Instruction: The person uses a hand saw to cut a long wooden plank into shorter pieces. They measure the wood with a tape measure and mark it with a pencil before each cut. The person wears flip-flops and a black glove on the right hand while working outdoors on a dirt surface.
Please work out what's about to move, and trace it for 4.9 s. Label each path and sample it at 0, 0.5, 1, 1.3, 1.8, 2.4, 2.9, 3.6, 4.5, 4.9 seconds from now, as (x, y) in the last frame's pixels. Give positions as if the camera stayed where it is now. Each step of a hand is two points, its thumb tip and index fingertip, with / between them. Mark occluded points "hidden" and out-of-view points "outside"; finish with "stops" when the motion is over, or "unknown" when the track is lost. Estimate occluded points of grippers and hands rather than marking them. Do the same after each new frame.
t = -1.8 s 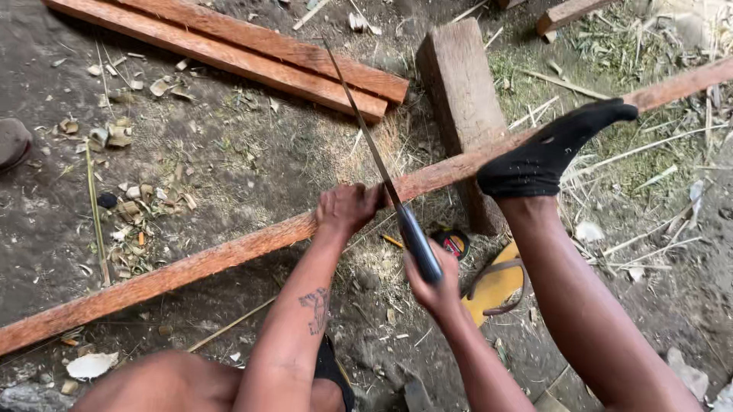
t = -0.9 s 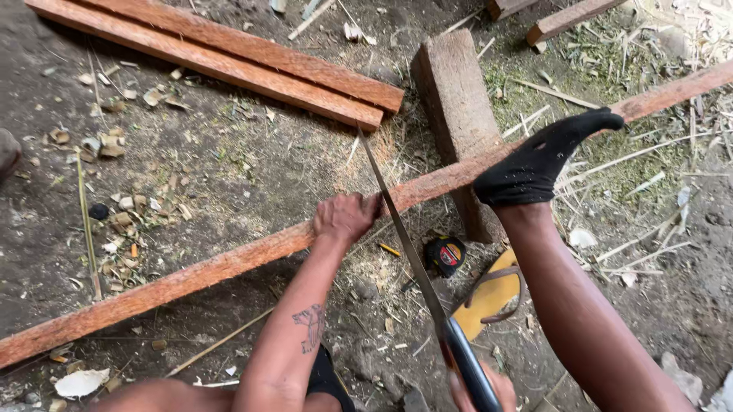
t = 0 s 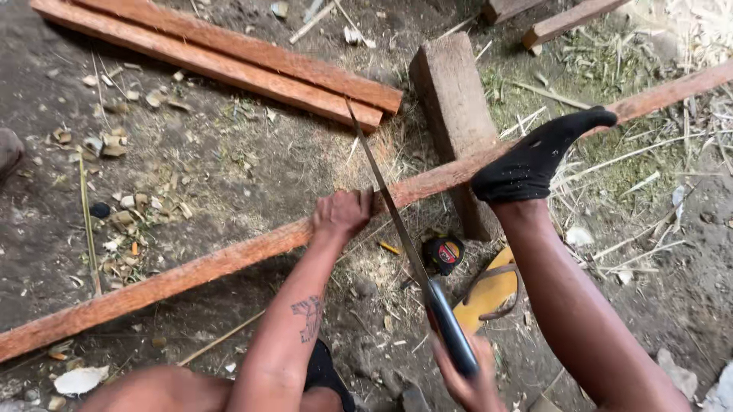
hand saw with black handle: (411, 252) (380, 172) (424, 255) (399, 220) (387, 182) (396, 214) (386, 171) (436, 295) (372, 139) (380, 170)
long reddish wooden plank: (357, 209) (362, 215) (360, 193) (358, 204) (356, 199) (356, 199) (358, 192) (352, 196) (354, 186) (348, 188)
left hand: (369, 193)/(350, 217) (377, 211)/(368, 180) (351, 200)/(358, 175) (351, 205)/(356, 191) (362, 212)/(356, 195) (357, 209)/(359, 192) (361, 208)/(359, 187) (367, 209)/(354, 198) (356, 201)/(357, 187) (356, 199)/(348, 198)
right hand: (397, 235)/(401, 229) (396, 240)/(399, 237) (523, 125)/(495, 124) (553, 112)/(496, 110) (561, 107)/(539, 94) (558, 99)/(525, 92) (556, 102)/(526, 97) (564, 110)/(527, 99) (562, 92)/(528, 92) (520, 108)/(563, 79)

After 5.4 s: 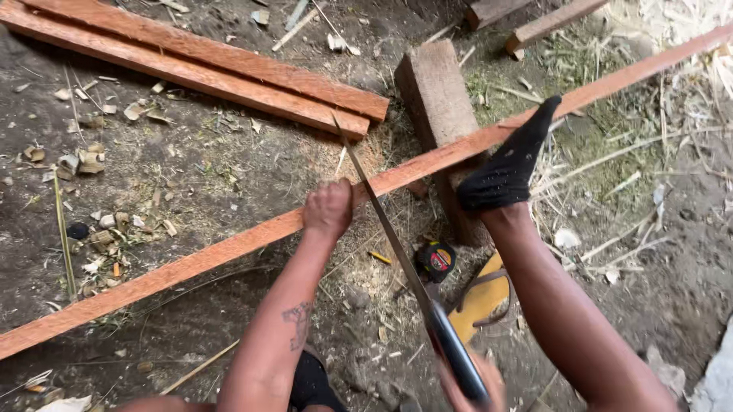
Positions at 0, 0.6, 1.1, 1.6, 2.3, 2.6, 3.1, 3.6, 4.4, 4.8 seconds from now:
hand saw with black handle: (410, 272) (417, 285) (408, 267) (392, 250) (411, 280) (359, 164) (402, 254) (410, 276) (349, 155) (352, 177)
long reddish wooden plank: (340, 200) (338, 200) (335, 196) (336, 211) (334, 205) (341, 201) (334, 196) (330, 203) (333, 195) (323, 192)
left hand: (332, 201)/(336, 195) (334, 207)/(336, 200) (347, 211)/(335, 199) (349, 219)/(341, 203) (335, 215)/(334, 208) (348, 212)/(343, 192) (336, 210)/(330, 188) (335, 207)/(332, 194) (338, 201)/(332, 194) (332, 200)/(325, 194)
right hand: (527, 131)/(507, 119) (508, 114)/(529, 88) (511, 114)/(506, 99) (455, 145)/(496, 105) (480, 126)/(491, 110) (495, 121)/(497, 112) (451, 145)/(495, 105) (444, 147)/(492, 102) (436, 149)/(479, 99) (440, 144)/(476, 96)

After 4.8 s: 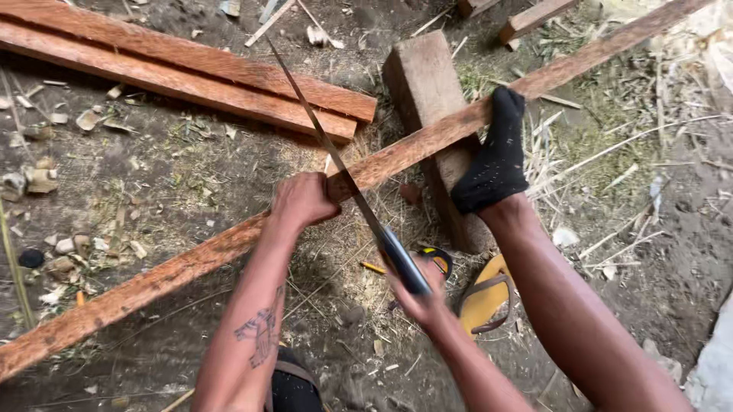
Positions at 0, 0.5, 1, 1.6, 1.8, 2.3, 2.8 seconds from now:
hand saw with black handle: (350, 184) (407, 269) (373, 221) (399, 267) (396, 244) (402, 230) (543, 240)
long reddish wooden plank: (318, 193) (327, 195) (316, 186) (319, 196) (323, 187) (304, 200) (356, 270)
left hand: (328, 202)/(321, 195) (321, 184)/(321, 175) (310, 174)/(315, 166) (315, 196)/(322, 181) (312, 190)/(323, 171) (322, 204)/(309, 165) (385, 266)/(381, 255)
right hand: (450, 147)/(493, 94) (454, 149)/(498, 96) (448, 149)/(495, 89) (463, 158)/(491, 108) (493, 135)/(493, 111) (475, 219)/(506, 182) (565, 323)/(575, 301)

